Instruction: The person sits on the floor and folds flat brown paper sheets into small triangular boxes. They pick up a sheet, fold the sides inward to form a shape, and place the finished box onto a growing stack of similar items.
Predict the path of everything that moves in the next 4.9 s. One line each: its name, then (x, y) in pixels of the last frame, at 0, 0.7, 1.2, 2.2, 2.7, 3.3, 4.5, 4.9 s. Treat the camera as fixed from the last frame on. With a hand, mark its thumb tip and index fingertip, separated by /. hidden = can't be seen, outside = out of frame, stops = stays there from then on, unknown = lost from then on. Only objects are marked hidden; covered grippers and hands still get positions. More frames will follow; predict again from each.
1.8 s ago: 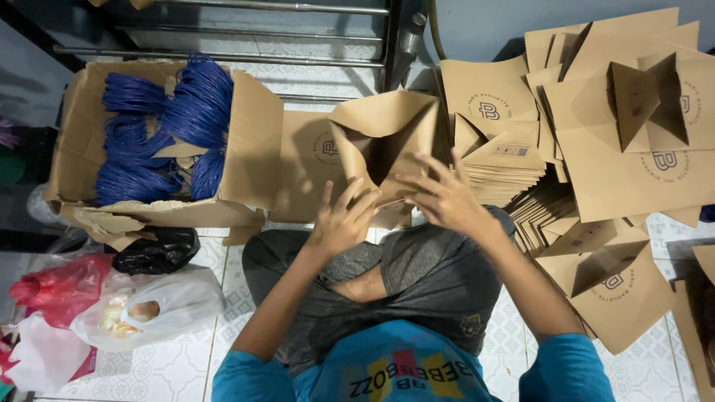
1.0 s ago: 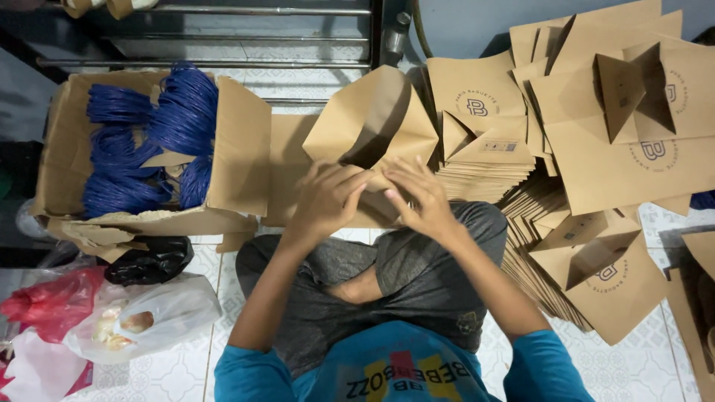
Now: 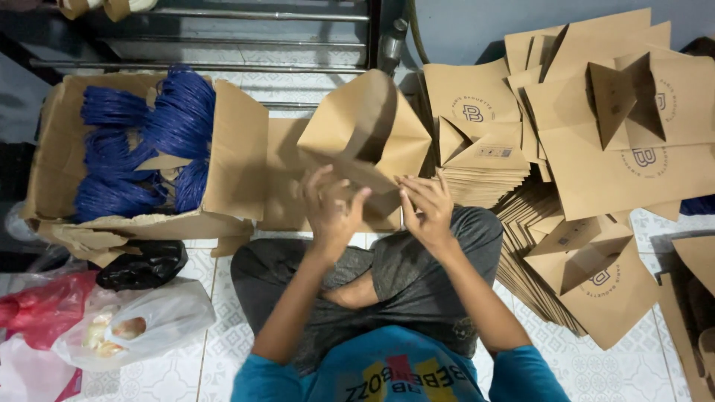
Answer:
brown paper bag with logo: (364, 145) (367, 159) (382, 147) (367, 183) (357, 180) (345, 208) (358, 174) (365, 178)
left hand: (367, 189)/(357, 189) (301, 148)/(288, 136) (374, 194)/(375, 190) (391, 219)/(360, 172) (389, 217)/(384, 174) (387, 222)/(378, 177) (385, 257)/(392, 199) (359, 220)/(366, 209)
right hand: (397, 193)/(394, 188) (395, 203)/(386, 187) (397, 195)/(399, 192) (426, 201)/(430, 189) (403, 194)/(403, 189) (394, 215)/(402, 192) (452, 149)/(456, 136) (432, 157)/(425, 154)

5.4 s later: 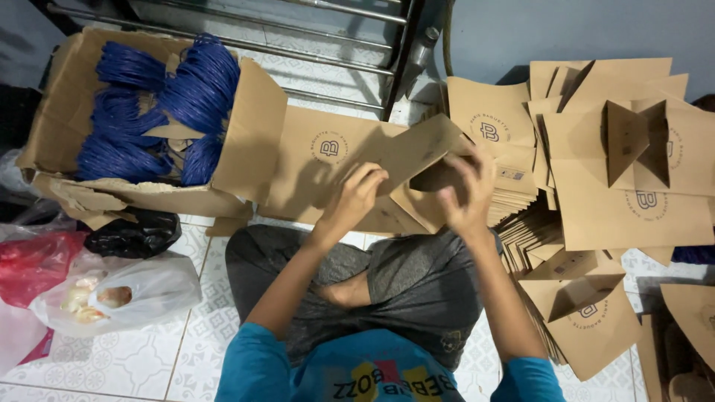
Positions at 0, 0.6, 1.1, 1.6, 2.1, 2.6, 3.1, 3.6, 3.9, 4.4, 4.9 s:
brown paper bag with logo: (391, 173) (401, 191) (357, 198) (357, 203) (361, 205) (370, 205) (364, 201) (358, 198) (357, 198) (365, 207) (367, 215)
left hand: (378, 178)/(387, 177) (424, 251)/(410, 188) (386, 229)/(408, 174) (398, 232)/(404, 176) (399, 225)/(401, 175) (377, 187)/(394, 188) (398, 192)/(394, 177) (394, 191)/(386, 176) (404, 210)/(391, 174) (399, 218)/(404, 172) (402, 210)/(403, 203)
right hand: (456, 180)/(458, 148) (438, 192)/(448, 189) (418, 197)/(424, 202) (413, 207)/(414, 199) (407, 200)/(410, 191) (410, 198)/(424, 189) (422, 190)/(423, 190) (414, 208)/(418, 199) (412, 215)/(428, 206) (413, 230)/(432, 198) (415, 209)/(419, 215)

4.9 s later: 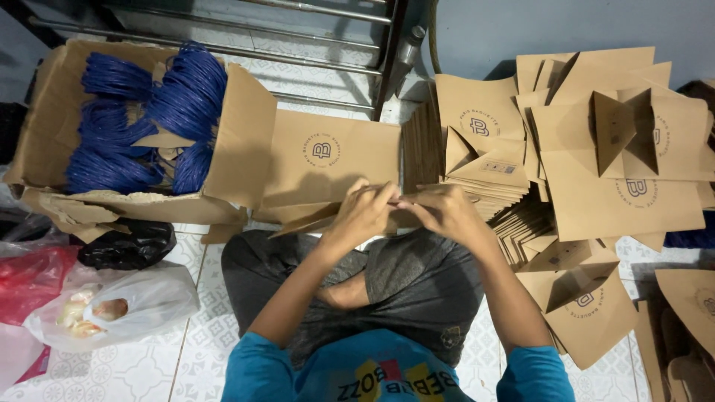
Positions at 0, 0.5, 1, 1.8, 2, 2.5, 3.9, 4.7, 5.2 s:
brown paper bag with logo: (357, 214) (365, 123) (338, 167) (341, 187) (341, 189) (341, 194) (339, 203) (342, 200) (341, 196)
left hand: (392, 208)/(393, 200) (361, 185)/(314, 154) (308, 200)/(308, 179) (317, 236)/(324, 217) (319, 207)/(314, 192) (328, 220)/(331, 210) (321, 244)/(330, 228) (331, 241)/(341, 230) (332, 258)/(330, 235)
right hand: (404, 206)/(409, 211) (460, 162)/(463, 149) (372, 198)/(381, 169) (380, 209)/(372, 202) (375, 196)/(372, 191) (368, 213)/(362, 195) (348, 233)/(333, 218) (361, 221)/(362, 202) (373, 266)/(368, 232)

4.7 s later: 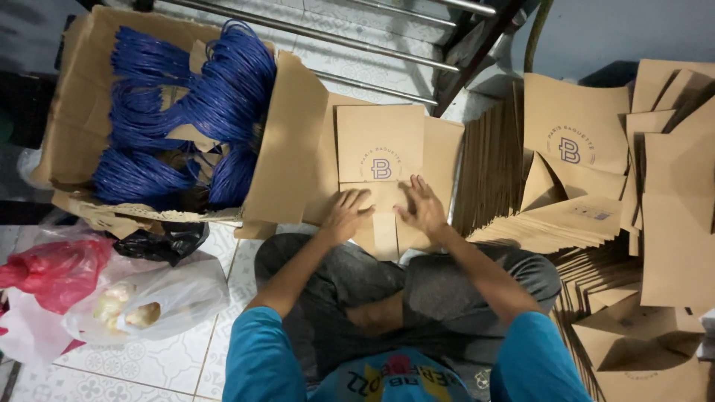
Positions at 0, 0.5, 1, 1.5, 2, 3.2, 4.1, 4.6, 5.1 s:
brown paper bag with logo: (381, 176) (383, 177) (386, 173) (379, 178) (387, 180) outside outside outside (670, 176)
left hand: (363, 218)/(375, 208) (362, 237)/(363, 212) (361, 215)/(372, 205) (347, 226)/(364, 208) (367, 208)/(367, 202) (519, 187)/(515, 179) (482, 183)/(508, 150) (511, 172)/(515, 124) (394, 194)/(394, 174)
right hand: (398, 203)/(402, 182) (405, 253)/(404, 215) (393, 225)/(394, 186) (397, 234)/(394, 188) (389, 207)/(403, 186) (712, 284)/outside (552, 183)/(582, 175) (512, 194)/(530, 166) (478, 195)/(480, 190)

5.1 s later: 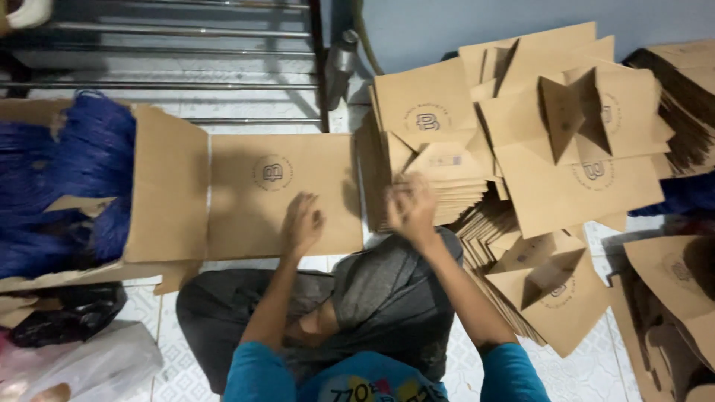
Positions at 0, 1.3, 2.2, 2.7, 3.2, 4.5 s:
brown paper bag with logo: (286, 194) (320, 179) (404, 181) (404, 116) (417, 127) (386, 152)
left hand: (325, 212)/(319, 194) (241, 214)/(250, 216) (309, 200)/(289, 177) (288, 204)/(253, 174) (339, 182)/(309, 166) (350, 195)/(361, 191)
right hand: (389, 190)/(389, 186) (359, 189)/(359, 187) (519, 189)/(530, 199) (533, 190)/(564, 173) (499, 174)/(536, 159) (386, 200)/(382, 194)

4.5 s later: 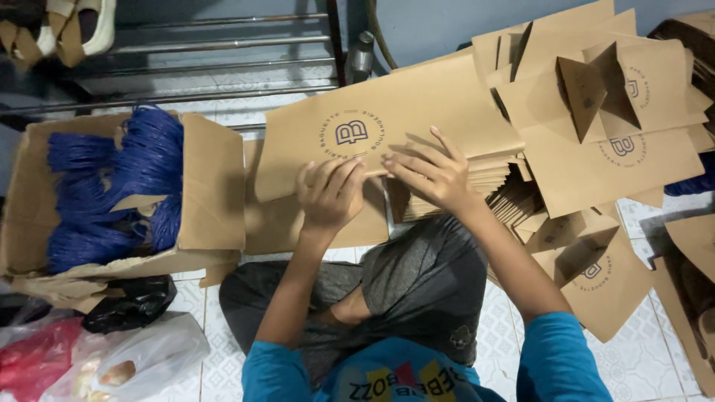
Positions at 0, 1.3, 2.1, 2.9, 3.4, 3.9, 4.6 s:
brown paper bag with logo: (389, 128) (335, 186) (303, 168) (323, 169) (322, 183) (332, 213) (336, 210)
left hand: (358, 170)/(368, 166) (311, 218)/(322, 224) (311, 218)/(298, 201) (316, 205)/(308, 198) (304, 250)/(303, 250) (307, 224)/(319, 212) (246, 231)/(176, 196)
right hand: (391, 172)/(388, 167) (408, 191)/(406, 193) (338, 267)/(344, 242) (377, 217)/(371, 157) (351, 213)/(347, 177) (351, 206)/(351, 203) (370, 196)/(369, 180)

